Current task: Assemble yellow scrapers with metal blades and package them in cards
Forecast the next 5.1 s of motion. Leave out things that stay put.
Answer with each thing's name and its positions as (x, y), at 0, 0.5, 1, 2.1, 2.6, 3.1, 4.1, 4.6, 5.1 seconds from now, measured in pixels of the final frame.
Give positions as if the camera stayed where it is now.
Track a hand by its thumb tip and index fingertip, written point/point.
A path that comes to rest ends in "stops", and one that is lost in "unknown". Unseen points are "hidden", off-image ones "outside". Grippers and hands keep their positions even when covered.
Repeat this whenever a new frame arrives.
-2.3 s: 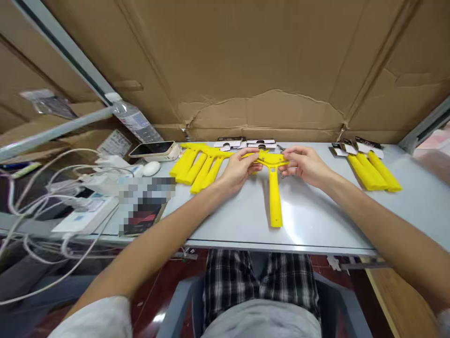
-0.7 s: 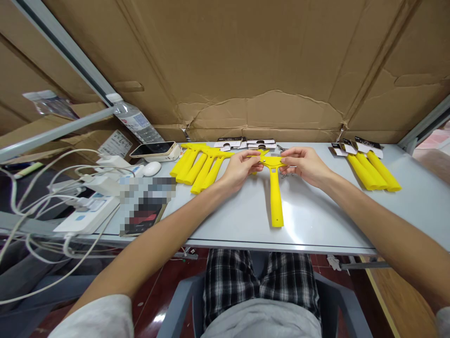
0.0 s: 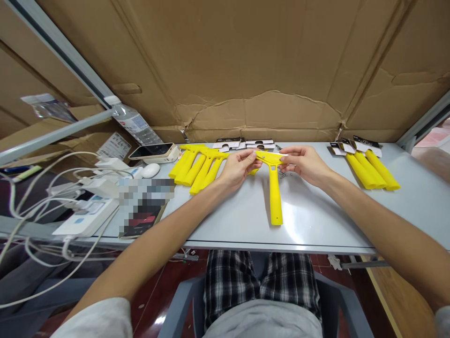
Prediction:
yellow scraper with metal blade: (274, 184) (275, 186) (276, 186) (274, 186) (274, 188) (258, 181) (256, 174) (256, 174) (252, 171)
left hand: (261, 153)/(260, 150) (259, 155)/(259, 150) (258, 159)/(256, 149) (264, 159)/(260, 155) (262, 160)/(255, 153) (271, 176)/(260, 146) (265, 173)/(270, 158) (265, 172)/(268, 161) (260, 170)/(264, 154)
right hand: (278, 160)/(280, 154) (276, 162)/(279, 155) (278, 159)/(279, 155) (279, 161)/(279, 155) (280, 161)/(279, 156) (278, 162)/(279, 157) (273, 171)/(269, 152) (272, 172)/(268, 154) (279, 150)/(273, 152)

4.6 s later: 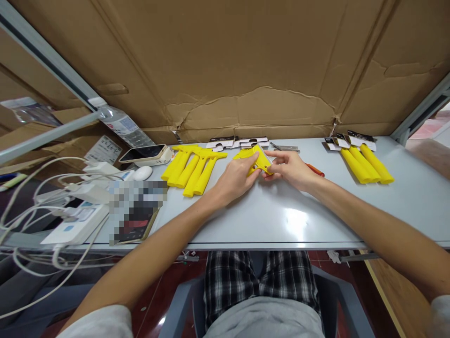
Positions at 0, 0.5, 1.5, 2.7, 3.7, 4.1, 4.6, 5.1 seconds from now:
yellow scraper with metal blade: (250, 173) (246, 170) (242, 179) (244, 182) (242, 180) stops
red-handled screwdriver: (309, 166) hidden hidden hidden hidden (302, 165) (308, 133) (327, 124)
small metal screw: hidden hidden hidden (270, 160) (267, 158) (264, 154) (261, 153) (258, 155)
left hand: (259, 171)/(262, 159) (254, 169)/(258, 152) (259, 166)/(249, 164) (258, 169)/(247, 168) (254, 165)/(249, 164) (251, 162)/(246, 162) stops
right hand: (266, 170)/(262, 152) (272, 148)/(267, 150) (292, 172)/(287, 175) (272, 163)/(270, 163) (269, 161)/(266, 154) (286, 161)/(294, 152) (309, 128)/(313, 123) (333, 106)/(356, 106)

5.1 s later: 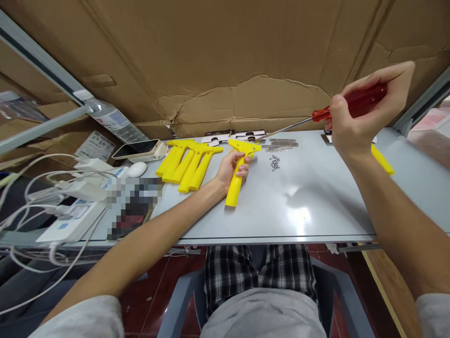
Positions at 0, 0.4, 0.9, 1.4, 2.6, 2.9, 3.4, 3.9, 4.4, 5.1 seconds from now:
red-handled screwdriver: (325, 114) (317, 120) (315, 121) (311, 125) (310, 120) (310, 119) (308, 121) (306, 121) (310, 120) (305, 118)
right hand: (332, 93)/(357, 92) (326, 102)/(348, 97) (322, 103)/(345, 97) (318, 113)/(341, 101) (311, 108)/(330, 105) (314, 108)/(326, 93) (315, 107)/(326, 99) (307, 113)/(323, 92) (310, 110)/(325, 93) (305, 119)/(321, 98)

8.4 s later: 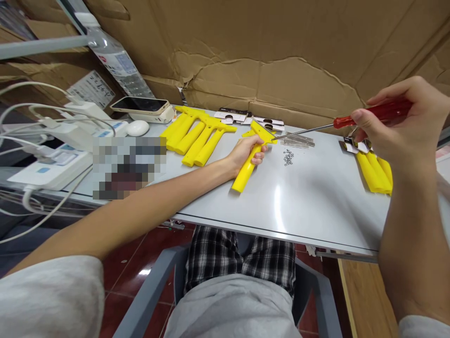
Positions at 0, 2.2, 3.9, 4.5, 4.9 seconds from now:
red-handled screwdriver: (343, 122) (349, 114) (348, 120) (347, 122) (345, 118)
right hand: (348, 119)/(367, 104) (356, 110)/(379, 84) (353, 124)/(371, 92) (349, 122)/(370, 96) (342, 124)/(368, 99)

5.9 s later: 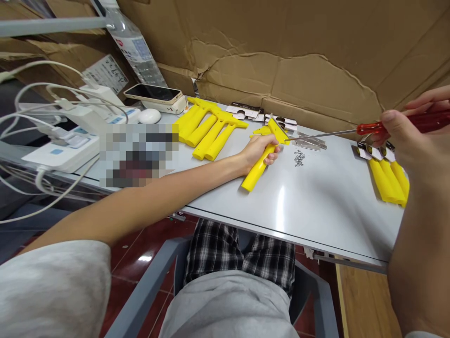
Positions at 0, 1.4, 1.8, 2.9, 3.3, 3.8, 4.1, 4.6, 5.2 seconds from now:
yellow scraper with metal blade: (263, 158) (269, 161) (271, 166) (279, 170) (277, 162) (276, 161) (277, 162) (267, 160) (268, 164)
red-handled screwdriver: hidden (328, 148) (332, 149) (346, 154) stops
small metal screw: hidden hidden hidden hidden hidden hidden hidden (304, 157) (295, 151)
left hand: (279, 143)/(274, 139) (289, 144)/(277, 142) (287, 146)/(287, 157) (292, 152)/(293, 148) (288, 145)/(286, 139) (287, 144)/(285, 138) (293, 145)/(286, 140) (288, 152)/(290, 149) (293, 154)/(296, 152)

